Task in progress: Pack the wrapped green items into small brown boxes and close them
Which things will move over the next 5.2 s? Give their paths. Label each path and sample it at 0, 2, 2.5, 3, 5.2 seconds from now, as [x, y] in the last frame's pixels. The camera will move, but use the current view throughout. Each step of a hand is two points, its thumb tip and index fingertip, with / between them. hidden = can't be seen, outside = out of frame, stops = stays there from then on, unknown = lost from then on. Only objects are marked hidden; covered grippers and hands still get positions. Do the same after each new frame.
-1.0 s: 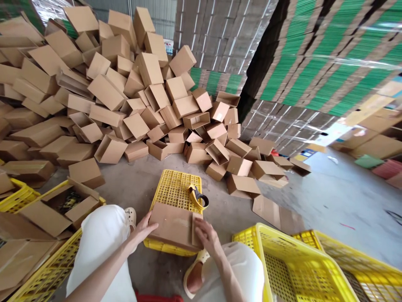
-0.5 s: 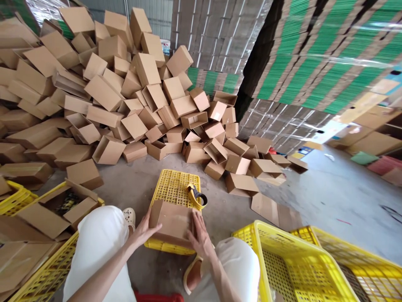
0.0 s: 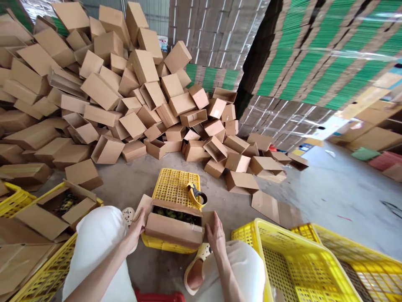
right hand: [208, 223]/[212, 213] [204, 217]/[203, 208] [191, 219]/[187, 217] [195, 226]/[194, 217] [192, 224]/[198, 229]

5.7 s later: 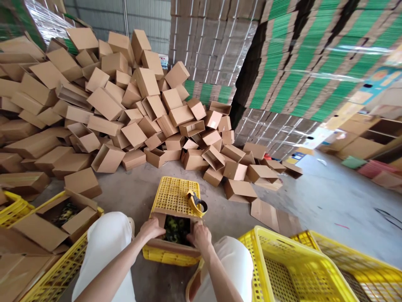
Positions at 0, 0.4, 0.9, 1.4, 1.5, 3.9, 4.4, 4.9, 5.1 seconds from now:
right hand: [191, 235]/[192, 230] [207, 234]/[205, 213] [205, 238]/[199, 229] unknown

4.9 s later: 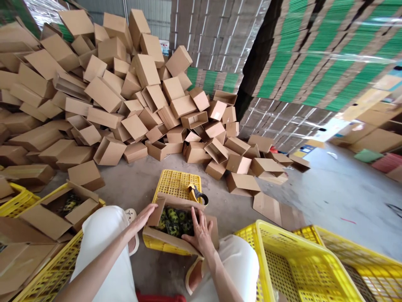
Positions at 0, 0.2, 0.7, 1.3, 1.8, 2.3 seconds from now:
left hand: [155, 211]/[158, 208] [155, 220]/[160, 208] [152, 224]/[160, 201] [155, 223]/[159, 201] [159, 213]/[160, 204] [157, 214]/[159, 204]
right hand: [186, 233]/[193, 208] [187, 232]/[190, 213] [203, 220]/[203, 213] [202, 255]/[196, 228] [195, 225]/[201, 208] [198, 220]/[195, 222]

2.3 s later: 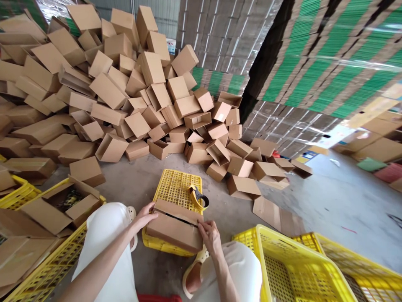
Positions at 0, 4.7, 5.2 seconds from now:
small brown cardboard box of wrapped green items: [175, 226] [171, 235] [174, 225]
left hand: [158, 214]/[160, 204] [158, 205]/[151, 190] [158, 213]/[148, 195]
right hand: [199, 222]/[196, 224] [188, 227]/[191, 232] [199, 224]/[198, 237]

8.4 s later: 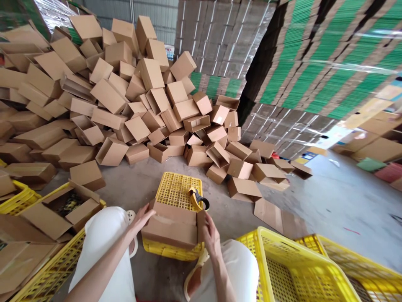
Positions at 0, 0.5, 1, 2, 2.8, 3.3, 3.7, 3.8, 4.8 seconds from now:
left hand: [153, 209]/[154, 206] [144, 203]/[148, 204] [146, 202]/[152, 206] [149, 218]/[155, 201] [152, 212]/[152, 201] stops
right hand: [203, 226]/[202, 214] [191, 240]/[192, 232] [185, 238]/[190, 211] [188, 230]/[184, 225] [193, 227]/[199, 208] [189, 228]/[187, 224] [190, 229]/[194, 216] [189, 229]/[195, 216] [190, 229]/[197, 217]

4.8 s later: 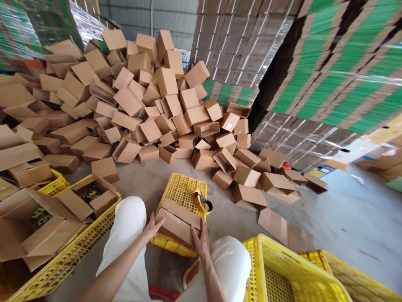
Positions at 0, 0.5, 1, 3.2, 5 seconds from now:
small brown cardboard box of wrapped green items: [180, 224] [187, 218] [183, 216] [176, 213] [178, 215]
right hand: [193, 226]/[201, 218] [203, 218]/[200, 226] [201, 218]/[198, 221] [197, 212]/[197, 212] unknown

